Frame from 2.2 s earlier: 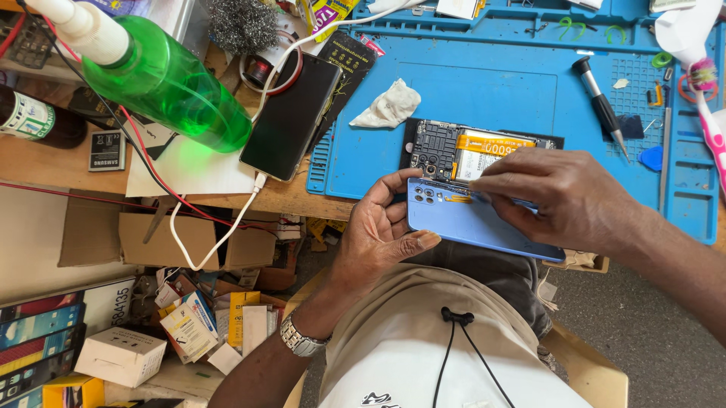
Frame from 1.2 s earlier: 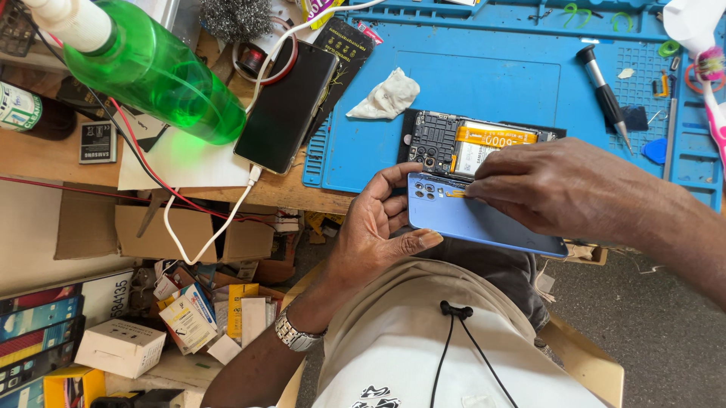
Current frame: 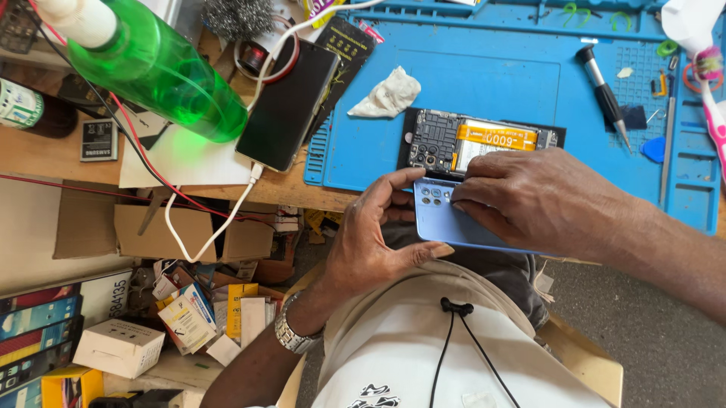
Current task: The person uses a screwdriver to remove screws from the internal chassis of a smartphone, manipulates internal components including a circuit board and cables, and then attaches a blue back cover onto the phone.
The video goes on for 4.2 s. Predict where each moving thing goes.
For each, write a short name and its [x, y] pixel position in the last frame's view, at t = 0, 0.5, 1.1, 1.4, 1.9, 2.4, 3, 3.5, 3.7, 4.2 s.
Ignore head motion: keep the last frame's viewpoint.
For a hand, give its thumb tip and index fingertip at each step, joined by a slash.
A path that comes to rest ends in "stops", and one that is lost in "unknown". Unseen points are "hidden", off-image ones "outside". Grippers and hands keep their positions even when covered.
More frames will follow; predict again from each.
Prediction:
blue phone back cover: [488, 221] [491, 226] [492, 223] [484, 224] [486, 230] [484, 229] [482, 227] [503, 214] [499, 207] [495, 219]
left hand: [448, 253]/[421, 172] [453, 264]/[428, 180] [448, 261]/[426, 180] [440, 254]/[425, 186] [456, 208]/[463, 195] [468, 198]/[460, 189] [443, 267]/[450, 202] [418, 220]/[448, 199] [413, 220]/[445, 194] [415, 214]/[430, 199]
right hand: [464, 213]/[456, 198] [476, 214]/[457, 198] [483, 199]/[465, 183] [482, 200]/[468, 180] [481, 202]/[475, 181] [501, 203]/[495, 185] [491, 198]/[498, 187] [470, 169]/[479, 163] [467, 167]/[477, 167] [474, 168]/[487, 170]

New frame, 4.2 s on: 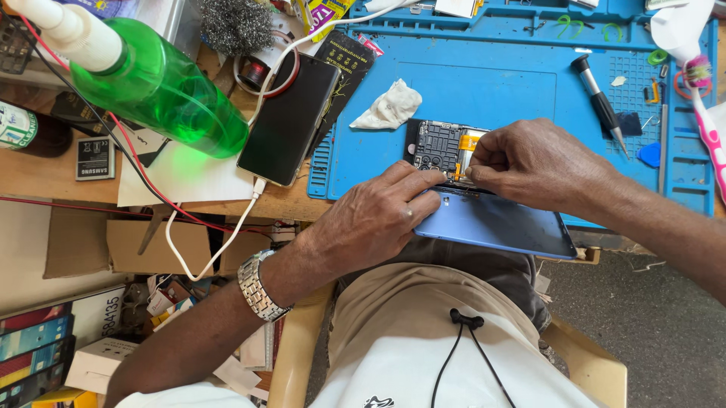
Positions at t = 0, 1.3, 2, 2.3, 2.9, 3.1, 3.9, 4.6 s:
blue phone back cover: [492, 222] [498, 226] [489, 220] [491, 222] [486, 176] [490, 157] [481, 149] [498, 117]
black smartphone chassis: [470, 154] [470, 154] [466, 154] [465, 153] [478, 141] [478, 141] [486, 136] [493, 132]
left hand: [413, 220]/[427, 204] [429, 210]/[437, 200] [418, 205]/[415, 202] [416, 204]/[417, 199] [427, 185]/[420, 152] [416, 160]/[416, 104] [402, 205]/[374, 144] [443, 169]/[391, 112]
right hand: [470, 172]/[482, 173] [475, 177]/[472, 163] [483, 194]/[448, 171] [490, 191]/[455, 180] [539, 187]/[519, 146] [532, 152]/[518, 118] [505, 192]/[490, 114] [525, 162]/[522, 81]

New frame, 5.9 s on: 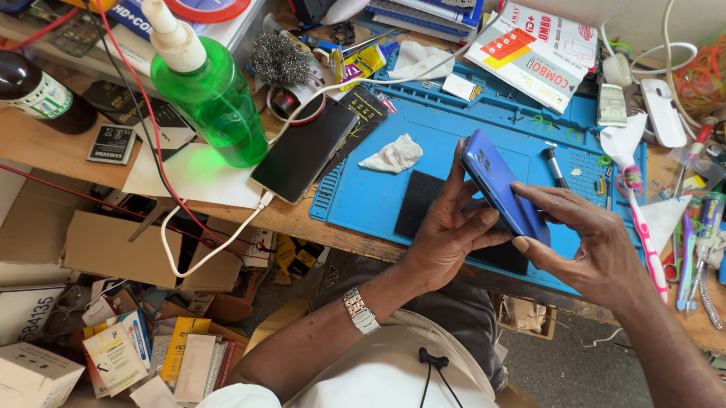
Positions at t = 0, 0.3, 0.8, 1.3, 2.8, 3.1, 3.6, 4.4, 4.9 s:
blue phone back cover: [505, 190] [503, 192] [506, 198] [504, 200] [505, 209] [510, 171] [526, 190] [533, 169] [487, 201]
black smartphone chassis: [495, 198] [493, 200] [495, 205] [494, 207] hidden hidden hidden [530, 204] [492, 213]
left hand: [493, 215]/[458, 144] [493, 214]/[459, 146] [491, 214]/[470, 149] [488, 213]/[472, 151] [494, 186]/[514, 172] [484, 177]/[503, 164] [508, 195]/[497, 209] [472, 171]/[478, 153] [468, 205]/[485, 184]
right hand: [518, 246]/[515, 189] [516, 247]/[514, 191] [514, 252]/[512, 196] [512, 256]/[512, 199] [528, 216]/[540, 188] [519, 199]/[515, 189] [553, 218]/[564, 194] [529, 222]/[550, 179] [494, 221]/[499, 200]

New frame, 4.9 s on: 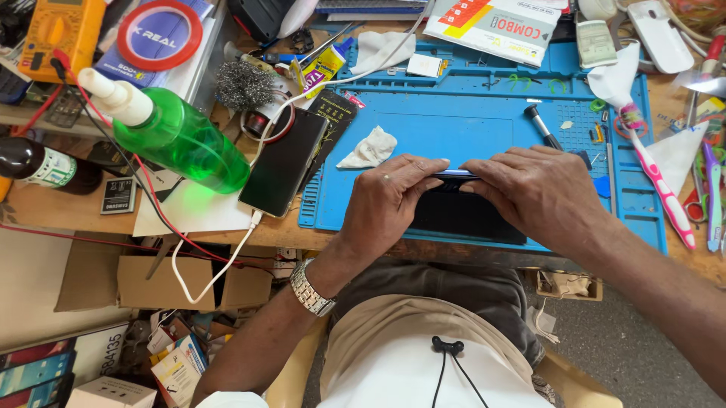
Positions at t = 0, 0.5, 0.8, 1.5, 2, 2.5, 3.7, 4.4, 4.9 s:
blue phone back cover: [456, 173] [464, 169] [467, 171] [475, 174] [471, 171] [454, 169] [449, 170] [434, 165] [450, 165]
black smartphone chassis: [454, 185] [461, 183] [473, 136] [473, 187] [470, 185] [454, 182] stops
left hand: [436, 181]/[447, 158] [429, 178]/[437, 159] [437, 180]/[434, 166] [467, 181]/[470, 164] [442, 177]/[444, 161] [438, 178]/[435, 160] [433, 179]/[429, 161] [426, 176]/[421, 156] [418, 172]/[426, 159]
right hand: [469, 191]/[470, 169] [494, 188]/[494, 164] [483, 190]/[485, 163] [486, 190]/[486, 167] [505, 191]/[503, 168] [474, 187]/[465, 167] [479, 188]/[460, 171] [480, 187]/[443, 164] [474, 183]/[460, 150]

